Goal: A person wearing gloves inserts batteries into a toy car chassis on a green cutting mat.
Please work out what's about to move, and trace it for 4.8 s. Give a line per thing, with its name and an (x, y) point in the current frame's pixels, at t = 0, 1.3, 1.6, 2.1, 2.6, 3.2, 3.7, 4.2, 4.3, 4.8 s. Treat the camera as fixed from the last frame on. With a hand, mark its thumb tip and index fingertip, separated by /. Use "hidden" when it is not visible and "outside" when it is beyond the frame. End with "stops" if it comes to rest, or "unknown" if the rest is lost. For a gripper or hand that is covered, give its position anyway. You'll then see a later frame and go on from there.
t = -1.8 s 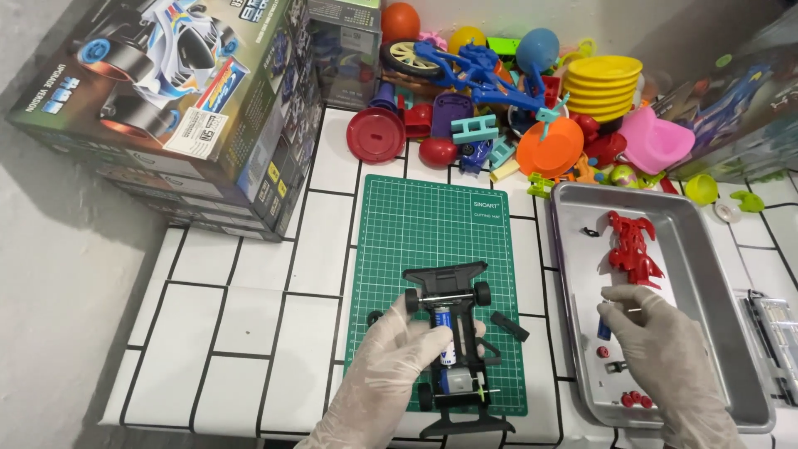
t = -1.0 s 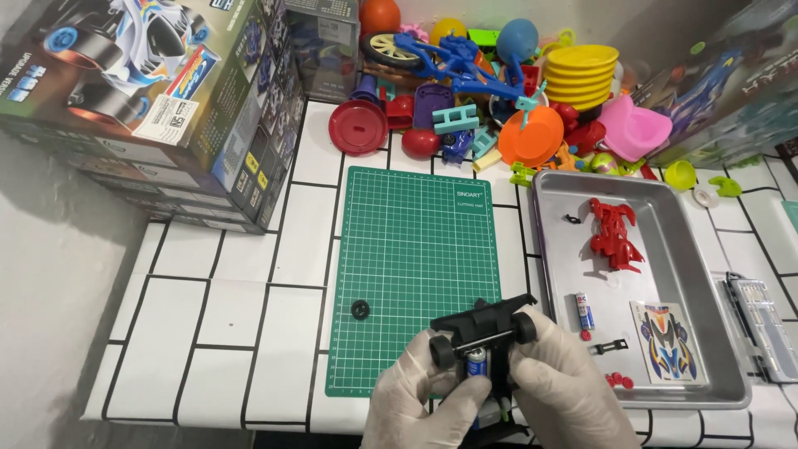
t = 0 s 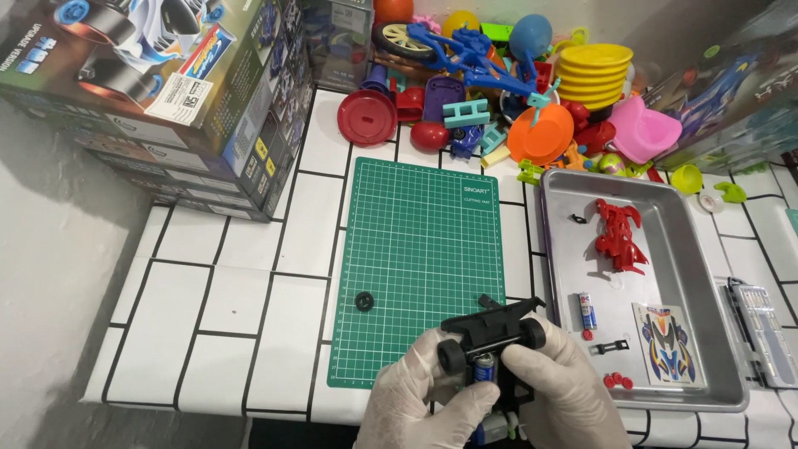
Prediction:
black toy car chassis with battery: (495, 379) (496, 375) (495, 375) (492, 375) (485, 380) (477, 362) (472, 357) (480, 363) stops
small metal battery contact: hidden hidden (585, 356) hidden hidden (481, 329) (476, 330) (486, 334) stops
left hand: (492, 389)/(495, 332) (495, 384)/(510, 332) (492, 388)/(509, 334) (486, 386)/(507, 334) (467, 354)/(483, 355) (460, 335)/(467, 353) (453, 328)/(455, 354) (465, 333)/(478, 343) (467, 334)/(477, 347) (469, 340)/(477, 347)
right hand: (505, 349)/(480, 333) (511, 344)/(519, 343) (596, 363)/(601, 356) (534, 364)/(497, 331) (508, 366)/(509, 341) (487, 336)/(491, 324) (479, 330)/(480, 329) (494, 335)/(500, 318) (496, 338)/(502, 315) (503, 349)/(496, 328)

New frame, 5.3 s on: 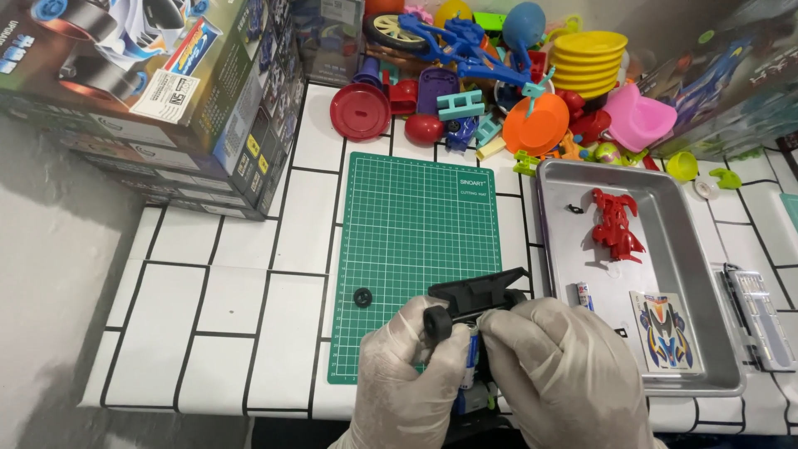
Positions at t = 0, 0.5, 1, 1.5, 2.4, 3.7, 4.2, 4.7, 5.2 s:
black toy car chassis with battery: (476, 354) (473, 348) (472, 341) (457, 336) (440, 334) (463, 336) (457, 337) (457, 341) (463, 347)
small metal battery contact: (478, 321) (500, 322) hidden hidden hidden (483, 318) hidden hidden hidden
left hand: (462, 328)/(469, 333) (459, 317)/(474, 309) (461, 312)/(485, 289) (455, 329)/(471, 298) (445, 329)/(442, 302) (467, 356)/(456, 303) (460, 352)/(446, 302) (458, 343)/(454, 302) (463, 350)/(467, 304)
right hand: (492, 334)/(488, 318) (502, 329)/(496, 297) (486, 364)/(475, 315) (553, 329)/(554, 316) (477, 315)/(480, 307) (493, 318)/(490, 308) (499, 309)/(491, 307) (474, 309)/(479, 300) (482, 309)/(487, 303)

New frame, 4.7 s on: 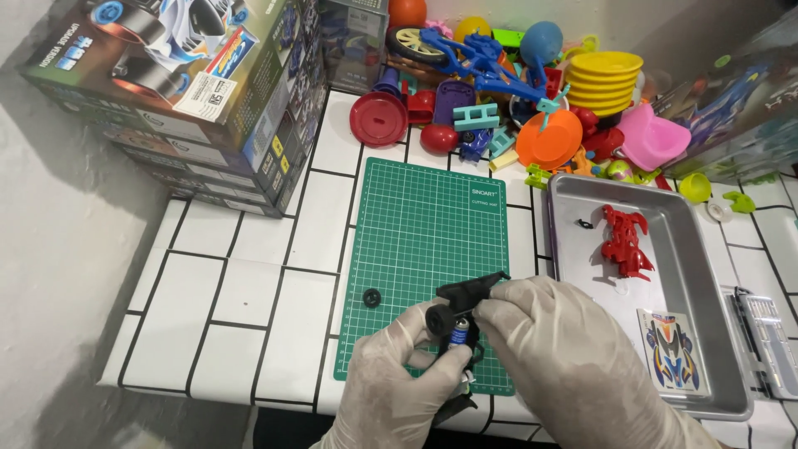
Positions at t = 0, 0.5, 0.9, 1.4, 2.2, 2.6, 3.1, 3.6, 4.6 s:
black toy car chassis with battery: (464, 345) (469, 351) (467, 354) (462, 353) (460, 346) (455, 358) (452, 355) (455, 366) (459, 362)
left hand: (464, 348)/(463, 309) (469, 355)/(475, 311) (472, 337)/(478, 306) (459, 311)/(470, 312) (460, 306)/(462, 313) (451, 310)/(420, 316) (450, 308)/(436, 318) (466, 347)/(419, 329) (461, 355)/(480, 327)
right hand: (482, 314)/(487, 306) (491, 314)/(496, 308) (486, 314)/(487, 308) (480, 315)/(482, 298) (478, 306)/(477, 295) (456, 309)/(466, 309) (468, 316)/(465, 305) (516, 328)/(481, 323) (487, 327)/(500, 347)

